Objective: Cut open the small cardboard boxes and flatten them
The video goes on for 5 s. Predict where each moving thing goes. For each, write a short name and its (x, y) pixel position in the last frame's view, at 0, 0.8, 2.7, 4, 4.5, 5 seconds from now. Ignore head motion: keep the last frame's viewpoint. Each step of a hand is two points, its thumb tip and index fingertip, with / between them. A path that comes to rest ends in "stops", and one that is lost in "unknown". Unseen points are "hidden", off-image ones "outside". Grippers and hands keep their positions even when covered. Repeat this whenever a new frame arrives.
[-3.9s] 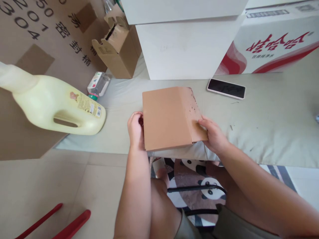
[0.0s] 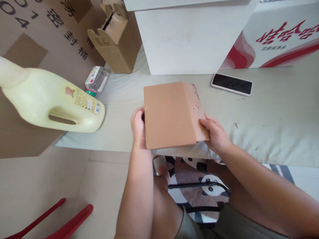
right hand: (198, 119)/(197, 120) (198, 119)/(196, 120) (198, 118)/(196, 119) (200, 120)/(200, 121) (200, 119)/(195, 120) (187, 203)/(193, 203)

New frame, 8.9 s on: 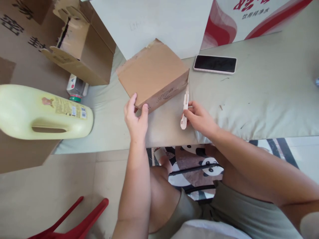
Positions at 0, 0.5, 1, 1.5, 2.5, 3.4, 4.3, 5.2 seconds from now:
white utility knife: (185, 108) (183, 103) (183, 100) (182, 101) (186, 98) (184, 97) (174, 112) (162, 121)
left hand: (146, 105)/(136, 95) (148, 106)/(141, 98) (151, 106)/(142, 95) (151, 105)/(143, 95) (150, 106)/(141, 95) (150, 106)/(141, 96) (150, 106)/(141, 95) (145, 106)/(135, 94)
right hand: (184, 112)/(183, 110) (182, 106)/(179, 105) (181, 102)/(179, 103) (182, 103)/(179, 105) (184, 100)/(178, 94) (184, 99)/(177, 94) (175, 113)/(166, 111) (163, 126)/(155, 116)

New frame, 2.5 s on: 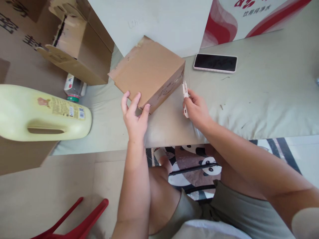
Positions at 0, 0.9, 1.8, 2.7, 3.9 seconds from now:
small brown cardboard box: (149, 74) (150, 74) (150, 73) (150, 72) (153, 79)
white utility knife: (186, 97) (184, 96) (174, 111) (162, 121) (170, 126)
left hand: (149, 106)/(140, 95) (149, 106)/(140, 95) (149, 106)/(140, 95) (144, 106)/(134, 93) (146, 114)/(131, 98)
right hand: (184, 100)/(178, 93) (184, 98)/(176, 93) (174, 113)/(166, 110) (163, 126)/(155, 116) (169, 128)/(156, 122)

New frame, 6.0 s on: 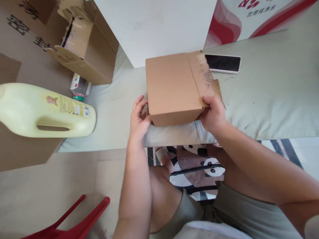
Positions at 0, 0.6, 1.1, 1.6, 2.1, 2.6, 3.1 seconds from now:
small brown cardboard box: (179, 88) (176, 101) (173, 105) (169, 103) (177, 88) (172, 86) (171, 86)
left hand: (157, 113)/(151, 102) (143, 103)/(137, 96) (142, 106)/(139, 103) (136, 108)/(129, 104) (151, 110)/(153, 106) (132, 104)/(145, 102) (141, 106)/(151, 98)
right hand: (202, 97)/(189, 96) (209, 93)/(189, 91) (206, 92)/(185, 92) (211, 92)/(196, 89) (205, 91)/(194, 92) (195, 98)/(187, 98) (195, 97)/(186, 102)

